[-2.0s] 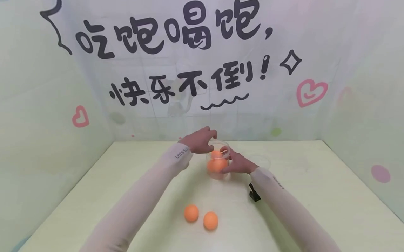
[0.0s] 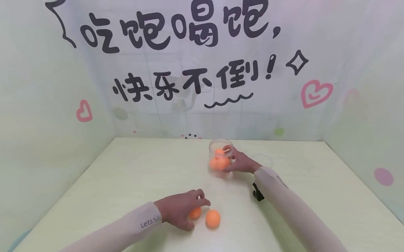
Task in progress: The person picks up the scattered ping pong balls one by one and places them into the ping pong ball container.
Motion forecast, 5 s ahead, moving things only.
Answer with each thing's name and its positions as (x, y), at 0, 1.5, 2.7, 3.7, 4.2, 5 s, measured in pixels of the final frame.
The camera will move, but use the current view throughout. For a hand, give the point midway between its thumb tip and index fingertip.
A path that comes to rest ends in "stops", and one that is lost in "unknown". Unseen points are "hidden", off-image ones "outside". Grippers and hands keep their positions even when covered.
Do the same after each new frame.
orange ping pong ball: (195, 212) (199, 187) (202, 148) (227, 144) (226, 146) (228, 153)
left hand: (195, 214) (195, 188) (199, 149) (224, 146) stops

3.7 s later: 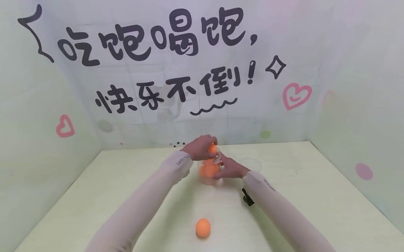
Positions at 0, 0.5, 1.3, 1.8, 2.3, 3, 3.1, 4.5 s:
orange ping pong ball: (213, 150) (213, 152) (215, 158) stops
left hand: (210, 152) (210, 155) (210, 154) (207, 151) (191, 150) (181, 163) (180, 167) (205, 225)

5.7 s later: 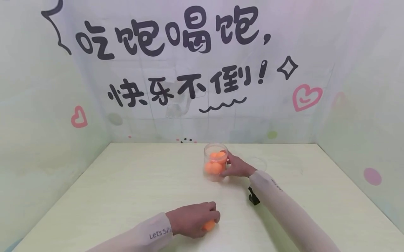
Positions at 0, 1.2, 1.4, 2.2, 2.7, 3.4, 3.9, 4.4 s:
orange ping pong ball: (209, 224) (196, 199) (196, 193) (202, 171) (211, 155) (214, 148) stops
left hand: (205, 227) (193, 200) (194, 194) (200, 173) (209, 157) (212, 150) stops

